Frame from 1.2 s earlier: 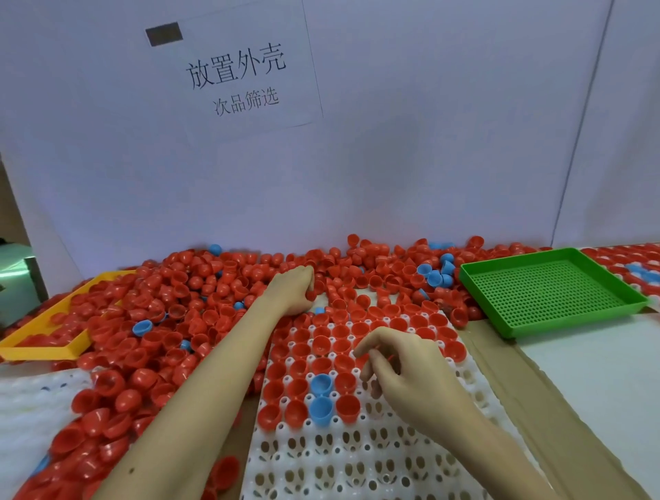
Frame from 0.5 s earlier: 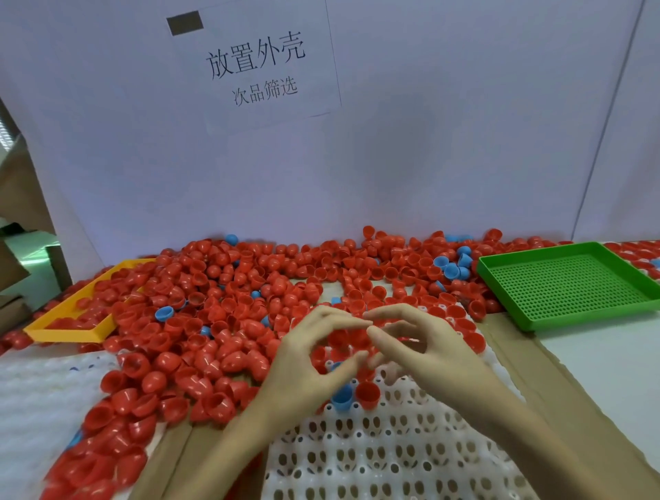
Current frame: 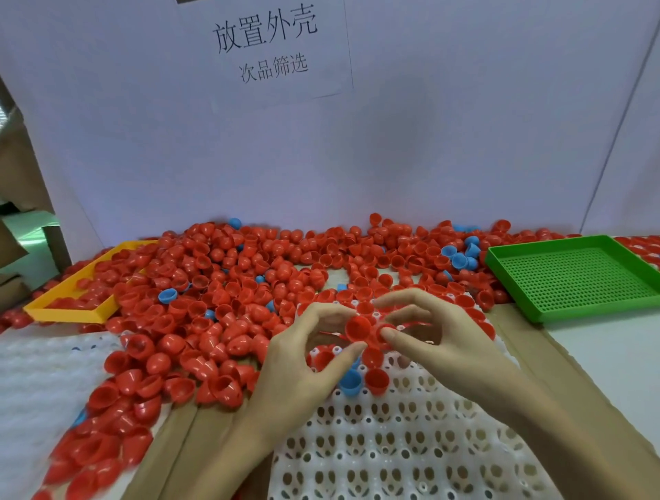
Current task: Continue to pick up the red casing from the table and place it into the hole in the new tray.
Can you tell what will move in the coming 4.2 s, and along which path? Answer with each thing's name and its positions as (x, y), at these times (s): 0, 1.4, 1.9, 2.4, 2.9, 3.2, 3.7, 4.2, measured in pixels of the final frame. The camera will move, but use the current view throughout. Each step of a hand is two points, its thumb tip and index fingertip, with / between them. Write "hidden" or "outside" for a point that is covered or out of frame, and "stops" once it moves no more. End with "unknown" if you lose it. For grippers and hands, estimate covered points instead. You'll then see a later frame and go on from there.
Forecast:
red plastic casing: (358, 329) (403, 378) stops
red plastic casing: (383, 334) hidden (397, 356) stops
red plastic casing: hidden hidden hidden hidden hidden (382, 321) (380, 321) (348, 300)
left hand: (361, 344)/(358, 314) (352, 339)/(357, 335) (354, 256)/(348, 256) (354, 251)/(353, 257) (370, 330)/(376, 319) (366, 341)/(353, 307) (361, 334)/(347, 298) (332, 301)/(365, 329)
right hand: (383, 333)/(376, 309) (396, 352)/(392, 357) (399, 326)/(394, 330) (398, 323)/(393, 331) (392, 319)/(388, 281) (383, 338)/(373, 314) (383, 339)/(371, 313) (373, 341)/(357, 312)

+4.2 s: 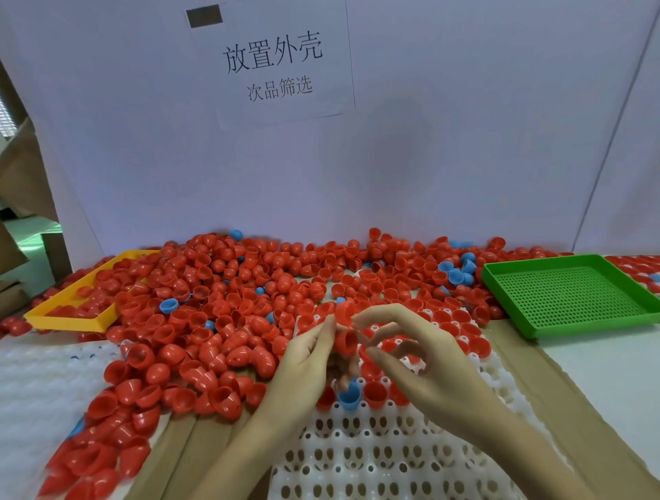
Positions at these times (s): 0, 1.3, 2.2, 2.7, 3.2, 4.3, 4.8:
red plastic casing: (345, 341) (426, 392) stops
red plastic casing: (349, 313) (419, 368) stops
red plastic casing: hidden hidden hidden hidden (380, 329) (382, 326) (380, 345)
left hand: (333, 314)/(364, 342) (320, 302)/(331, 306) (342, 280)/(342, 282) (367, 315)/(375, 322) (363, 350)/(358, 318) (366, 337)/(371, 336) (329, 306)/(370, 344)
right hand: (372, 353)/(357, 325) (413, 350)/(406, 352) (410, 343)/(402, 347) (391, 339)/(389, 293) (383, 347)/(380, 322) (382, 332)/(379, 327) (379, 350)/(368, 340)

